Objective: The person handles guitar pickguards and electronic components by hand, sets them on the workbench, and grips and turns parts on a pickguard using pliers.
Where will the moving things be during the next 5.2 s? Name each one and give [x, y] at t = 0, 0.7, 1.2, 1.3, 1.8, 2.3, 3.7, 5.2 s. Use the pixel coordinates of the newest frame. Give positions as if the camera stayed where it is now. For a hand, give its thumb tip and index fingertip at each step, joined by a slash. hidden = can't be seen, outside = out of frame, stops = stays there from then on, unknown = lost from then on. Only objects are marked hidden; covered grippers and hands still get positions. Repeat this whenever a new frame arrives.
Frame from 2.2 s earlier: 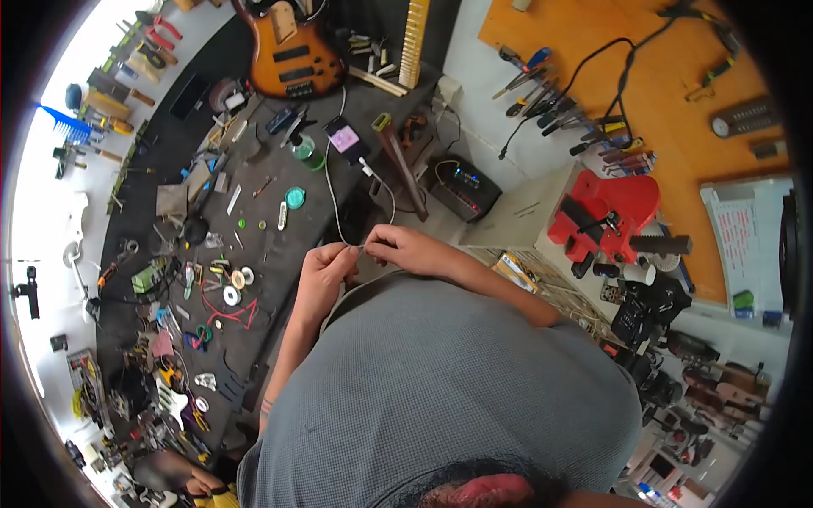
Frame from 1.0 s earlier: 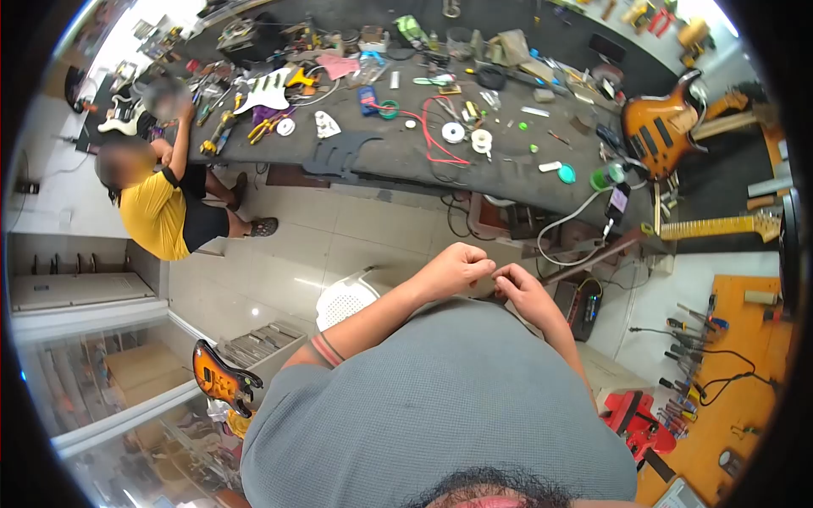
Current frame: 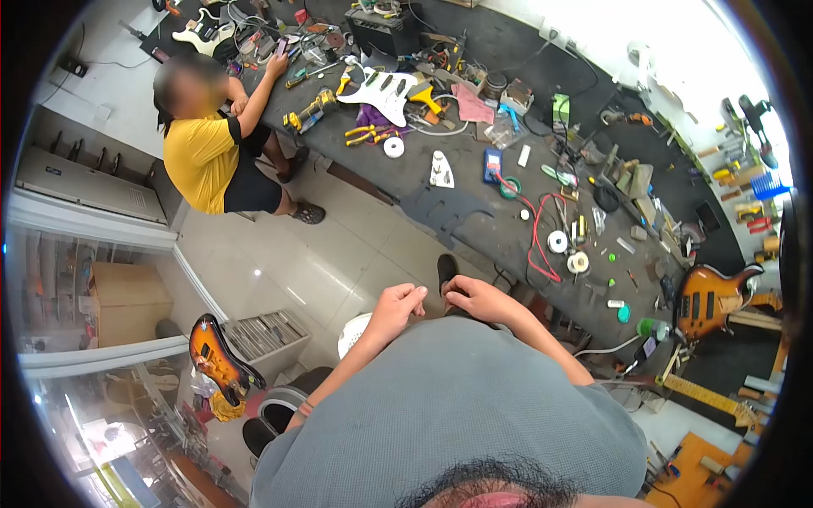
white pickguard with pickups: [381, 91] [381, 91] [381, 91] [381, 91] [381, 91] [381, 91] [381, 91] [272, 77]
left hand: [424, 290]/[417, 310] [391, 192]/[391, 199] [307, 161]/[308, 168] [297, 161]/[298, 168] [274, 161]/[275, 167] [272, 155]/[274, 161] [363, 106]/[369, 110] [257, 95]/[260, 90]
right hand: [449, 295]/[450, 294] [430, 209]/[436, 210] [340, 189]/[349, 190] [325, 188]/[334, 189] [298, 177]/[309, 178] [295, 172]/[307, 173] [363, 176]/[371, 181] [372, 123]/[375, 121]

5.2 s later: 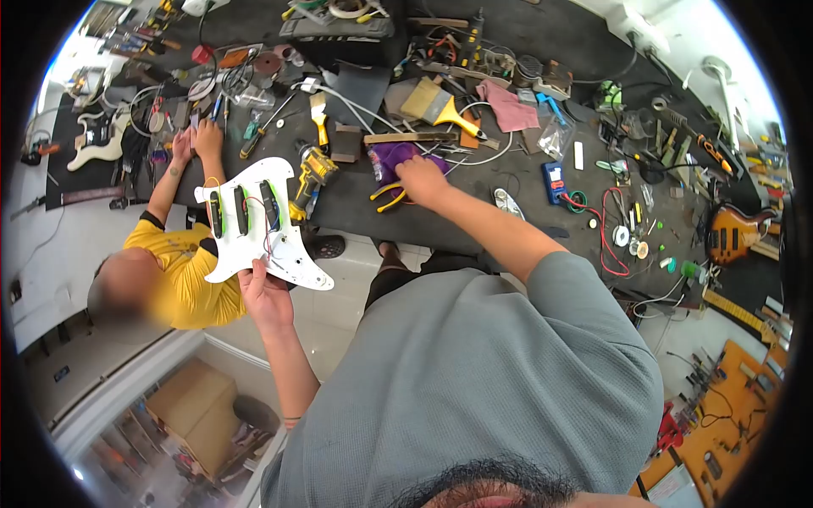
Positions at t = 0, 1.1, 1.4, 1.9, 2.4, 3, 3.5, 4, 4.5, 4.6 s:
white pickguard with pickups: [257, 226] [263, 240] [288, 226] [390, 164] [401, 178] stops
red-handled pliers: hidden hidden hidden hidden hidden hidden [776, 190] [758, 255] [519, 307] [457, 302]
purple cloth: [396, 159] [366, 49] [394, 97] stops
left hand: [254, 261]/[246, 241] [266, 279]/[253, 256] [284, 261]/[283, 241] [380, 194]/[376, 170] [391, 195]/[389, 188] [452, 295]/[438, 283] [487, 356]/[485, 355] [584, 312]/[575, 294] [519, 303]/[506, 286] [458, 310]/[454, 301]
right hand: [404, 180]/[403, 174] [380, 66]/[379, 61] [399, 146]/[384, 118] [509, 279]/[499, 264] [554, 291]/[551, 284] [761, 202]/[763, 203] [768, 175]/[771, 170] [750, 234]/[756, 233] [568, 334]/[558, 319] [513, 312]/[510, 303]

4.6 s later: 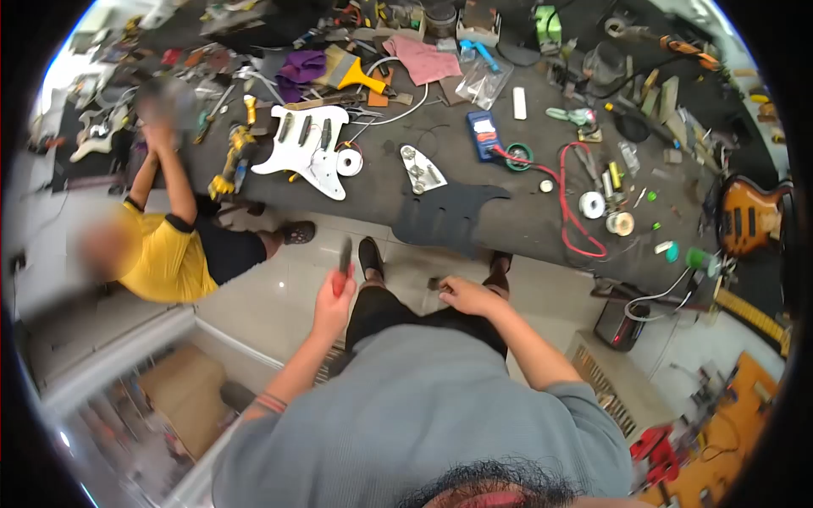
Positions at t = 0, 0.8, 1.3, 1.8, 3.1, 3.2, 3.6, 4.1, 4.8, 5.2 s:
black pickguard with potentiometers: [442, 207] [442, 207] [442, 207] [443, 214] [424, 316] [429, 309] [444, 316] [449, 326] [474, 329] [467, 326]
red-handled pliers: [342, 271] [361, 277] [360, 255] [370, 258] [367, 361] [375, 359] [406, 354] [427, 388] [420, 343] [424, 332]
left hand: [352, 282]/[350, 273] [358, 283]/[355, 273] [364, 252]/[359, 246] [393, 240]/[385, 231] [391, 337]/[384, 335] [395, 335]/[389, 335] [411, 335]/[410, 333] [435, 366]/[435, 363] [421, 345]/[429, 333] [412, 343]/[425, 331]
right hand: [440, 296]/[442, 286] [416, 298]/[423, 290] [403, 307]/[397, 300] [444, 207]/[452, 182] [436, 309]/[433, 296] [440, 302]/[440, 287] [457, 294]/[459, 278] [450, 310]/[455, 298] [477, 310]/[472, 297] [464, 306]/[457, 296]

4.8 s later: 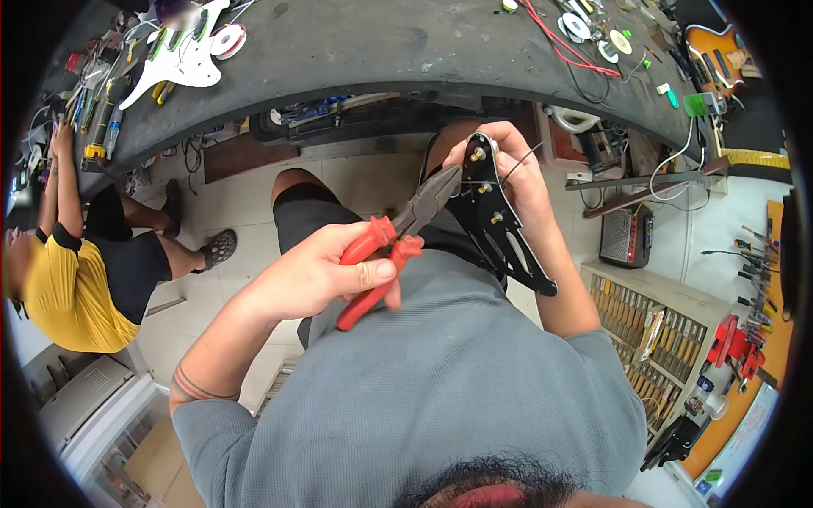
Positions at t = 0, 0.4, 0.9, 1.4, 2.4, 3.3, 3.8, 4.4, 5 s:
black pickguard with potentiometers: [498, 213] [482, 218] [480, 226] [471, 226] [465, 232] [476, 228] [468, 236] [463, 240] [457, 240]
red-handled pliers: [395, 239] [393, 233] [391, 241] [383, 247] [375, 241] [395, 250] [386, 259] [383, 258] [374, 258]
left hand: [399, 266]/[410, 248] [378, 273]/[400, 252] [378, 275]/[406, 262] [370, 281]/[399, 267] [374, 269]/[371, 243] [391, 279]/[405, 267] [383, 283]/[402, 270] [385, 274]/[398, 268] [377, 280]/[388, 265]
right hand: [495, 154]/[474, 136] [463, 163]/[442, 152] [452, 174]/[431, 166] [441, 179]/[423, 172] [444, 181]/[430, 180] [463, 183]/[437, 179] [449, 196]/[431, 190] [440, 201]/[430, 197] [437, 201]/[426, 196]

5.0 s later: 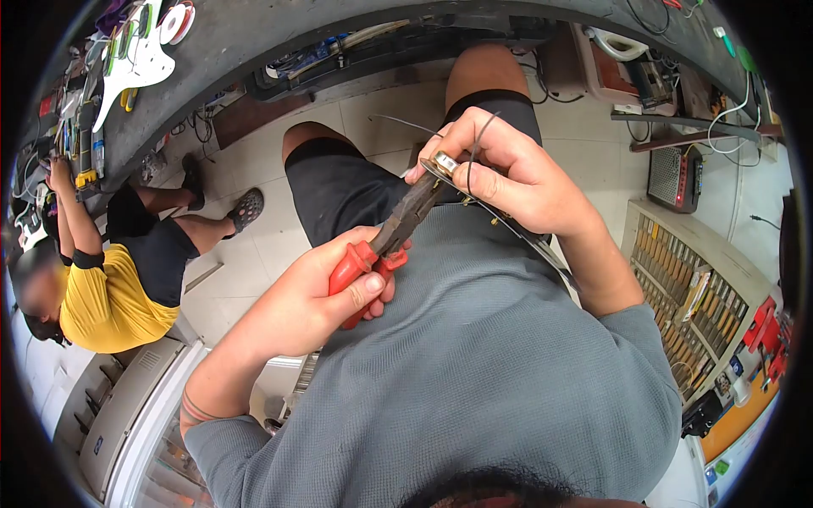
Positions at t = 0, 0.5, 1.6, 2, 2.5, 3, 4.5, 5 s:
black pickguard with potentiometers: [490, 211] [492, 216] [518, 189] [514, 197] [509, 202] [493, 202] [500, 202] [489, 208]
red-handled pliers: [382, 248] [375, 245] [432, 242] [429, 245] [422, 247] [406, 246] [413, 251] [402, 250]
left hand: [386, 279]/[402, 251] [373, 273]/[374, 222] [428, 278]/[450, 246] [416, 274]/[453, 255] [403, 265]/[446, 261] [412, 283]/[398, 233] [413, 284]/[429, 255] [407, 281]/[406, 244]
right hand: [456, 172]/[442, 164] [452, 167]/[436, 158] [501, 162]/[463, 131] [495, 166]/[460, 138] [497, 175]/[470, 159] [481, 177]/[457, 159] [488, 177]/[464, 163] [477, 185]/[464, 174]

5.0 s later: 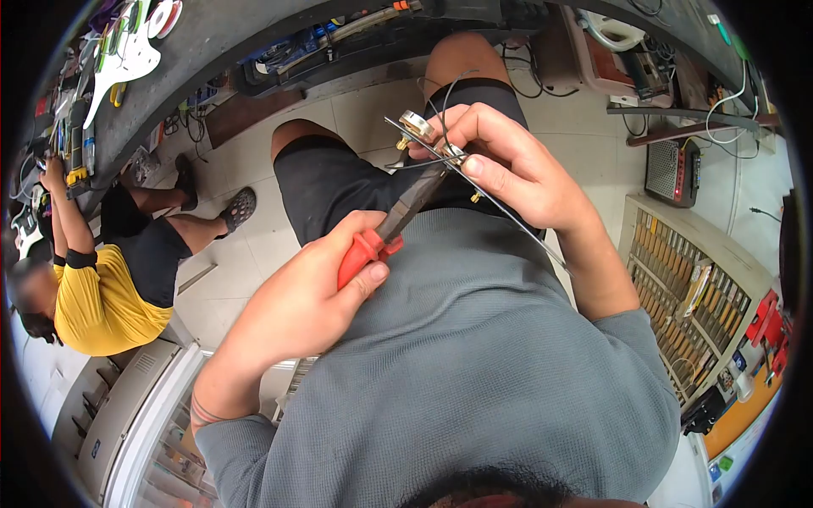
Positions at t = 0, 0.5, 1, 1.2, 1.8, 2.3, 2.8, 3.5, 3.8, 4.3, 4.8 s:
black pickguard with potentiometers: [478, 188] [503, 168] [499, 171] [497, 171] [492, 179] [490, 182] [487, 182] [512, 138] [517, 130] [506, 139] [501, 148]
red-handled pliers: [384, 236] [405, 239] [406, 227] [405, 226] [399, 234] [397, 238] [392, 233] [401, 212] [444, 208] [446, 209] [438, 216]
left hand: [389, 269]/[389, 231] [400, 277]/[420, 247] [400, 262]/[423, 233] [401, 259]/[422, 232] [393, 265]/[421, 238] [392, 263]/[420, 239] [401, 259]/[413, 239] [400, 246]/[415, 212] [440, 232]/[457, 220] [451, 239]/[457, 217] [441, 245]/[451, 223]
right hand: [463, 162]/[450, 152] [487, 133]/[454, 119] [480, 137]/[449, 123] [480, 136]/[452, 128] [477, 148]/[458, 142] [472, 152]/[457, 146] [466, 151]/[455, 148] [500, 86]/[469, 88] [525, 97]/[495, 99] [511, 116]/[491, 123] [501, 122]/[468, 122]

